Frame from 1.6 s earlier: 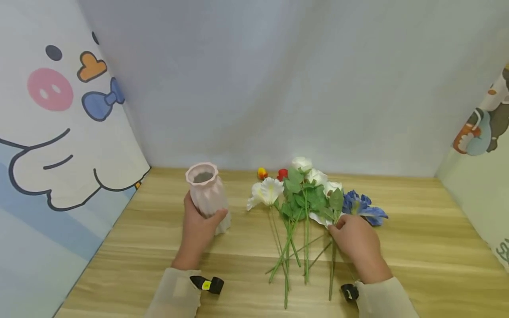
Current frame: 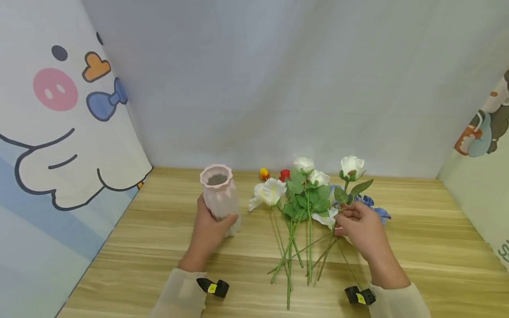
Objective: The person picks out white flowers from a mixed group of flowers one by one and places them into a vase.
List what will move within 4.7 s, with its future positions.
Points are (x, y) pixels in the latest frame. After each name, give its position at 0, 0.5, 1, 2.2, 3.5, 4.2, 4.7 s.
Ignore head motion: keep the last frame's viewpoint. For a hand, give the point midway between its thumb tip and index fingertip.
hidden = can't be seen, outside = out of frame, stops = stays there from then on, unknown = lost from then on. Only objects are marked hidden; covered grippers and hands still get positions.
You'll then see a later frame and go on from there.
pale pink ribbed vase: (221, 201) (237, 203) stops
small white rose with dark leaves: (344, 197) (343, 193) (342, 191) (337, 141) (303, 147) (280, 150) (257, 156)
left hand: (223, 199) (237, 202) stops
right hand: (329, 209) (322, 204) (317, 198) (306, 152) (277, 155) (260, 163) (247, 169)

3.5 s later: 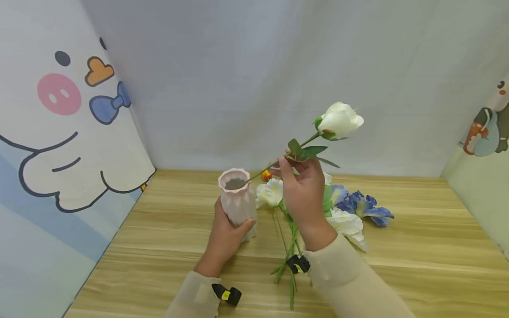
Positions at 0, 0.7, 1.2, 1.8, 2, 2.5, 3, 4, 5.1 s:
small white rose with dark leaves: (303, 146) (280, 149) (258, 156) (226, 171) stops
right hand: (278, 155) (261, 163) (248, 169) (253, 174) (259, 178) (282, 189) (300, 193) (277, 215) (275, 218)

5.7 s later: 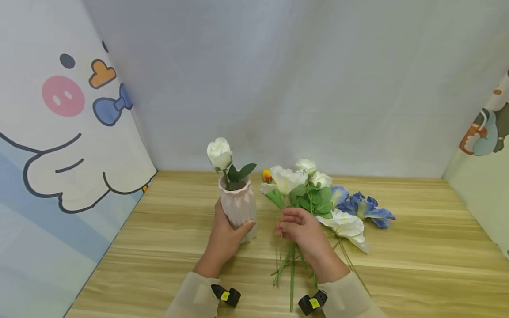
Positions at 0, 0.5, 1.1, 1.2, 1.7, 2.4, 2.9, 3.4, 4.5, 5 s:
white iris with thin stem: (285, 196) (284, 193) (290, 188) (291, 188) (302, 187) (322, 178) (330, 161) (337, 151) (326, 145) (301, 146)
right hand: (277, 214) (278, 212) (279, 209) (279, 209) (283, 205) (296, 194) (300, 175) (304, 164) (292, 155) (271, 160)

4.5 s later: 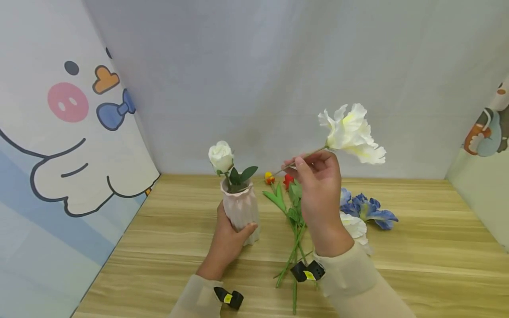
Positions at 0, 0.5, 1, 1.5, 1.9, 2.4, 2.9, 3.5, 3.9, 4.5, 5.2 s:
white iris with thin stem: (328, 148) (303, 149) (279, 153) (258, 157) (250, 170) (247, 173) stops
right hand: (295, 158) (274, 163) (259, 168) (248, 175) (248, 172) (256, 185) (280, 188) (304, 196) (303, 201) (304, 206) (308, 208)

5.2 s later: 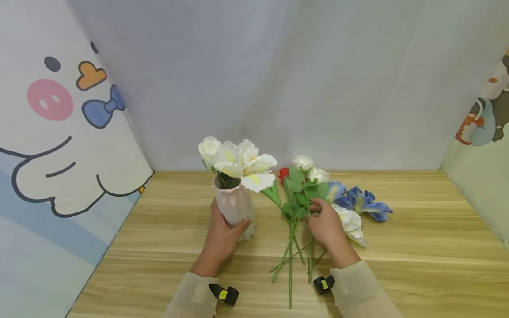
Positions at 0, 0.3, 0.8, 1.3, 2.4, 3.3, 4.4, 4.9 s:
large white rose with long leafy stem: (308, 199) (306, 198) (307, 193) (305, 190) (302, 182) (307, 154) (338, 132) (339, 126)
right hand: (303, 203) (302, 203) (301, 203) (296, 202) (288, 201) (287, 175) (301, 142) (298, 139)

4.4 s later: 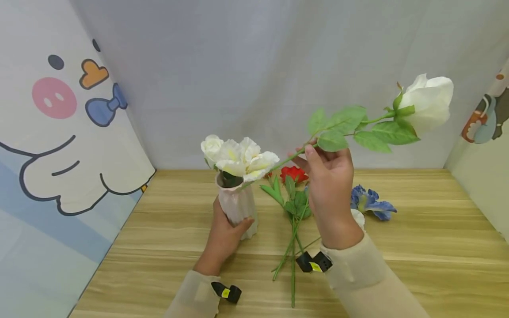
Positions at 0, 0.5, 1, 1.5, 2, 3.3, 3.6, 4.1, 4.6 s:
large white rose with long leafy stem: (343, 133) (343, 125) (330, 125) (298, 135) (273, 143) (248, 156) (248, 165) stops
right hand: (304, 141) (301, 138) (286, 142) (264, 156) (246, 166) (238, 169) (238, 172) (238, 174) (253, 184)

